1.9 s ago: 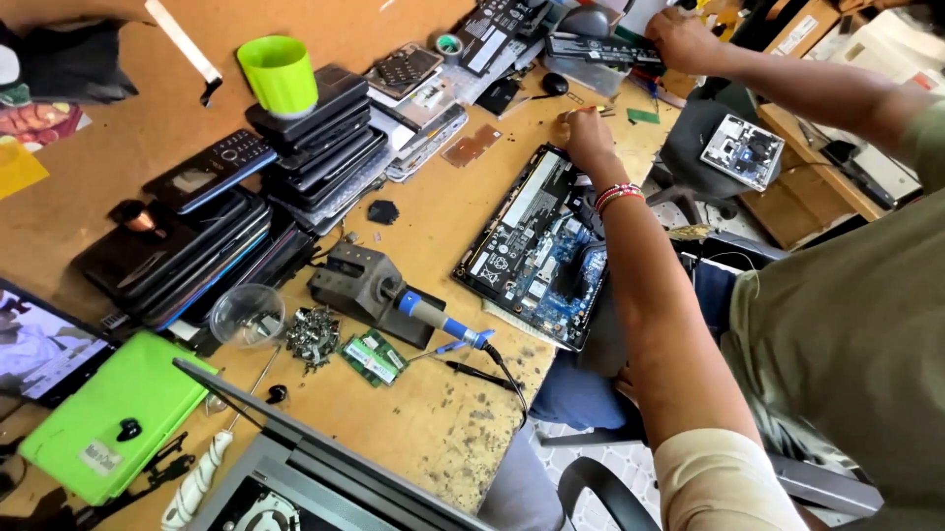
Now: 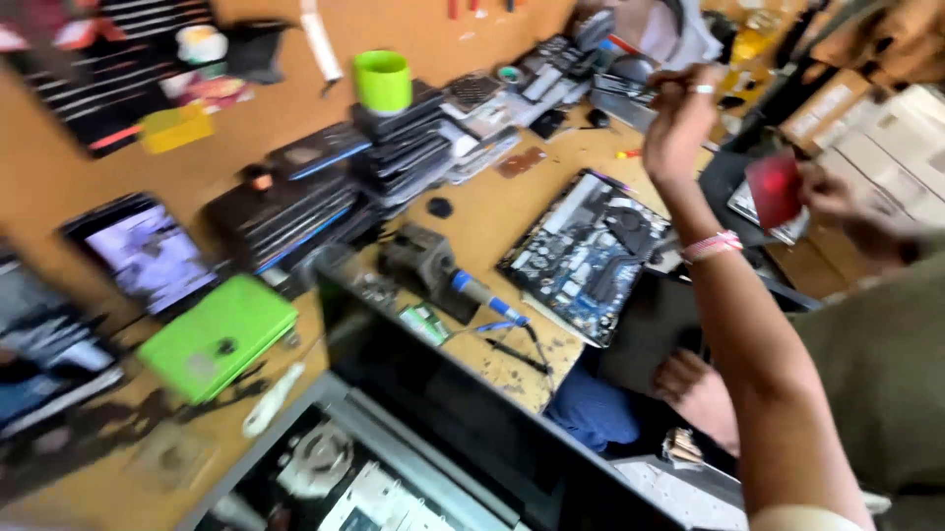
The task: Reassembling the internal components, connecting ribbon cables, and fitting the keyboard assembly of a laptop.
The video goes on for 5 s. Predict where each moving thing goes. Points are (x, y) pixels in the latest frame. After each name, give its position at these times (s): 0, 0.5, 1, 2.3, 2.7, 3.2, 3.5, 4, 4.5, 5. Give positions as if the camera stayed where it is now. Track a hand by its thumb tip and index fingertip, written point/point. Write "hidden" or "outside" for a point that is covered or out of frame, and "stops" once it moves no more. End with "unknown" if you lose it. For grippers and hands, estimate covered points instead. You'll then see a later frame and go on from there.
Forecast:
black tweezers: (664, 80) hidden hidden outside outside outside (313, 529) stops

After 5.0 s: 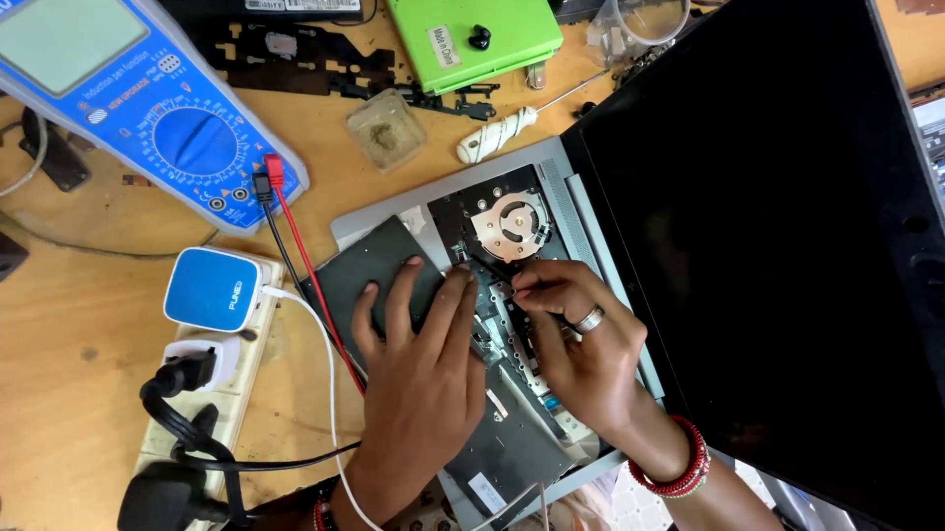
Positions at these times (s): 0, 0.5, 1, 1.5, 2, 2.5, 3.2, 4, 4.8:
black laptop keyboard: (436, 369) (437, 368) (437, 366) (435, 367) (438, 369) (445, 367) (457, 359) (443, 360) (444, 353)
black tweezers: (526, 292) (527, 292) (525, 291) (522, 295) (650, 322) (654, 360) (644, 356) (624, 359) (637, 368)
left hand: (467, 345)/(472, 288) (464, 343)/(471, 282) (464, 344)/(469, 273) (460, 346)/(467, 274) (458, 347)/(489, 317) (515, 396)/(515, 384) (523, 364)/(539, 358) (510, 363)/(513, 383) (510, 358)/(516, 380)
right hand: (524, 294)/(527, 305) (526, 290)/(528, 298) (524, 289)/(524, 298) (527, 296)/(527, 309) (669, 338)/(714, 347) (648, 362)/(671, 364) (637, 360)/(658, 360) (613, 360)/(632, 361) (633, 371)/(653, 368)

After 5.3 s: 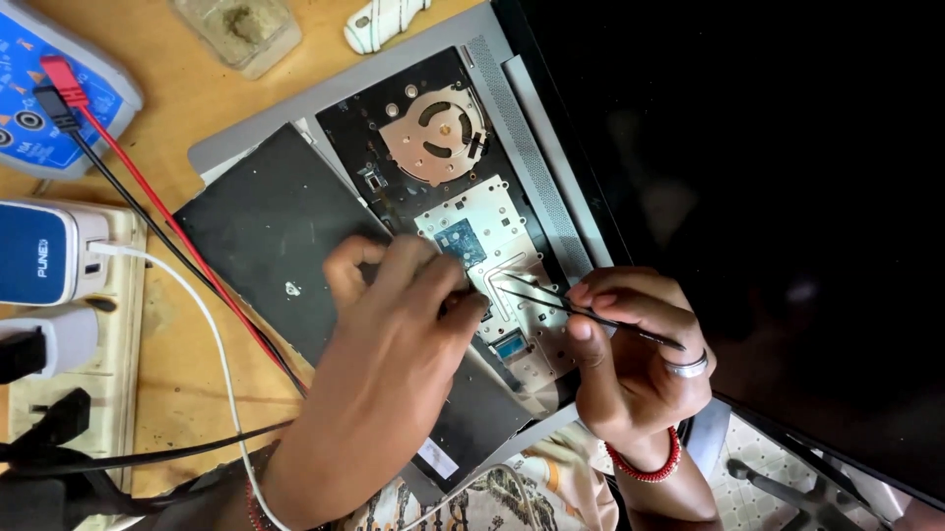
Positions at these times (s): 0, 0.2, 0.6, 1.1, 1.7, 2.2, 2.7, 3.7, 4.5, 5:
black laptop keyboard: (351, 307) (349, 305) (349, 306) (344, 306) (343, 306) (340, 307) (339, 305) (338, 297) (339, 286) (339, 284)
black tweezers: (588, 313) (577, 329) (571, 330) (569, 317) (569, 312) (584, 317) (578, 319) (575, 323) (564, 342) (565, 340)
left hand: (433, 326)/(453, 343) (442, 322)/(451, 340) (429, 323)/(452, 341) (425, 321)/(452, 328) (431, 312)/(439, 322) (415, 320)/(451, 323) (418, 308)/(442, 332) (457, 300)/(454, 328) (465, 299)/(459, 329) (459, 300)/(458, 335)
right hand: (581, 318)/(605, 310) (571, 331)/(587, 330) (560, 331)/(577, 328) (557, 315)/(580, 319) (560, 306)/(584, 311) (577, 315)/(601, 316) (571, 315)/(595, 323) (566, 322)/(588, 325) (542, 338)/(563, 344) (543, 335)/(562, 341)

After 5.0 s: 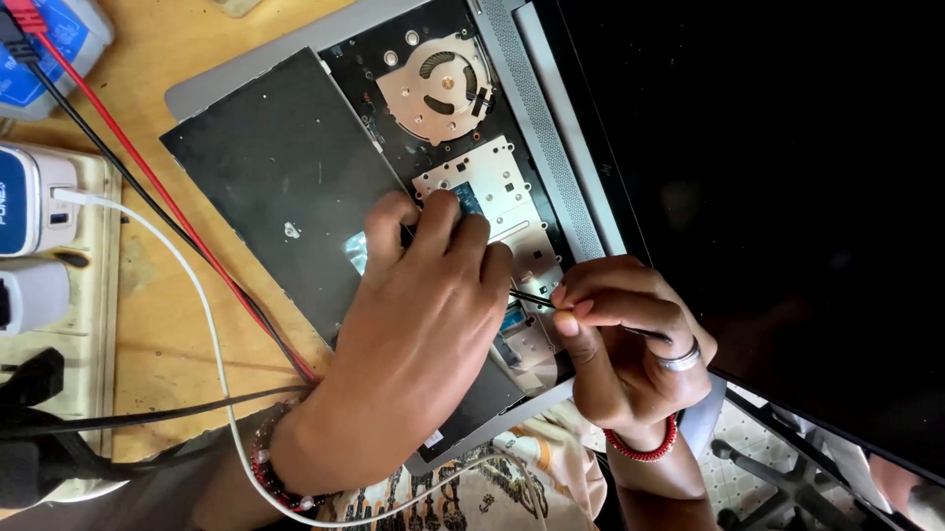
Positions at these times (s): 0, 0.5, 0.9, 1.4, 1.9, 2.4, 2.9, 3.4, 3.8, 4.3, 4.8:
black laptop keyboard: (343, 251) (342, 251) (343, 252) (342, 251) (340, 251) (349, 254) (357, 273) (359, 296) (370, 295) (364, 315) (348, 333)
black tweezers: (585, 316) (587, 313) (586, 319) (587, 306) (619, 320) (574, 260) (573, 264) (507, 397) (461, 401) (446, 431) (550, 415)
left hand: (469, 272)/(468, 308) (463, 279)/(466, 303) (470, 271)/(465, 315) (460, 272)/(461, 311) (455, 275)/(458, 305) (462, 282)/(465, 307) (461, 314)/(490, 292) (385, 371)/(351, 284) (385, 366)/(342, 279) (387, 408)/(373, 309) (348, 529)/(398, 439)
right hand: (561, 310)/(581, 317) (564, 307)/(585, 316) (560, 315)/(584, 324) (566, 299)/(585, 305) (610, 324)/(627, 324) (523, 298)/(540, 284) (554, 310)/(516, 289) (448, 456)/(432, 429) (417, 512)/(400, 442) (422, 513)/(403, 484) (458, 512)/(435, 505)

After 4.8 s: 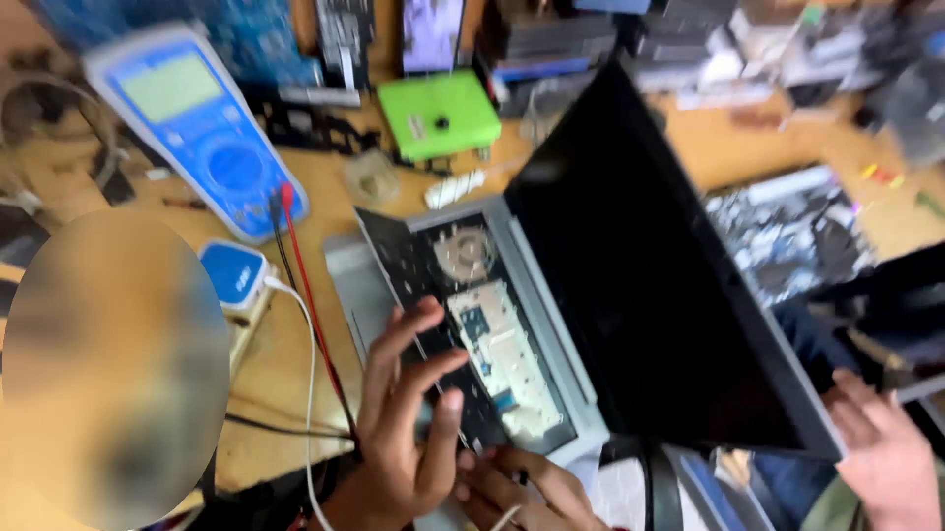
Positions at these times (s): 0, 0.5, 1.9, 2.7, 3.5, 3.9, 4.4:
black laptop keyboard: (428, 339) (488, 340) (481, 333) stops
black tweezers: (530, 416) (616, 369) hidden (559, 294) (552, 281) (534, 290) (514, 301)
left hand: (444, 393)/(466, 358) (479, 376)/(479, 325) (488, 399)/(464, 347) (476, 386)/(452, 330) (437, 390)/(456, 350) (449, 390)/(447, 341) (441, 364)/(422, 315)
right hand: (472, 487)/(459, 471) (566, 395)/(550, 376) (521, 339)/(529, 294) (506, 324)/(524, 289) (513, 320)/(514, 286) (553, 332)/(505, 277) (500, 307)/(516, 270)

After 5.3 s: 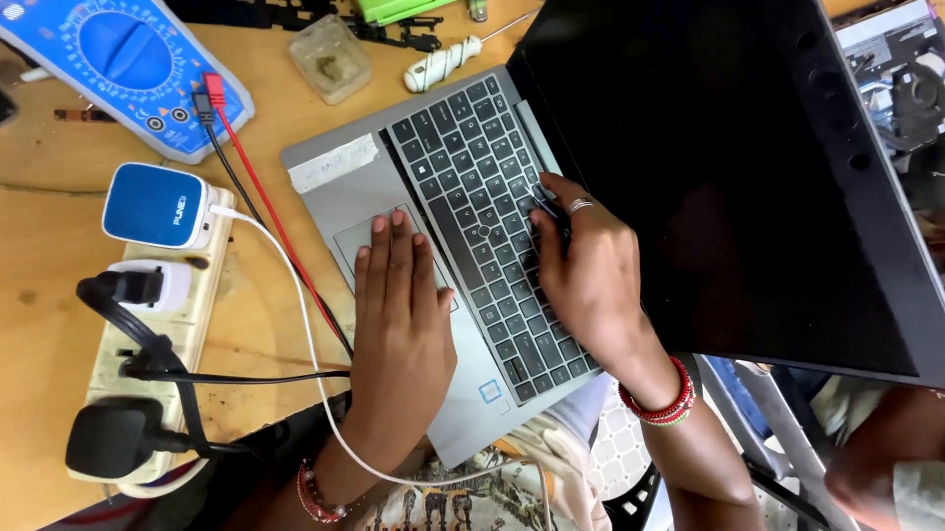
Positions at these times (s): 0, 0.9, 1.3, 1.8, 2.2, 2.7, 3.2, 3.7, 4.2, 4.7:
black tweezers: (549, 209) (534, 215) (531, 220) (544, 215) (538, 215) (554, 212) (556, 213) stops
left hand: (449, 288)/(425, 237) (429, 289)/(435, 260) (417, 296)/(436, 265) (439, 283)/(434, 262) (439, 283)/(434, 261) (440, 286)/(433, 258) (437, 283)/(429, 239) (428, 293)/(440, 227) (431, 299)/(442, 234) (436, 294)/(445, 238)
right hand: (543, 212)/(548, 173) (512, 222)/(533, 178) (507, 227)/(529, 180) (501, 235)/(535, 169) (500, 233)/(533, 171) (513, 229)/(550, 172) (517, 228)/(555, 170) (524, 224)/(558, 169) (529, 221)/(554, 167) (521, 224)/(555, 164)

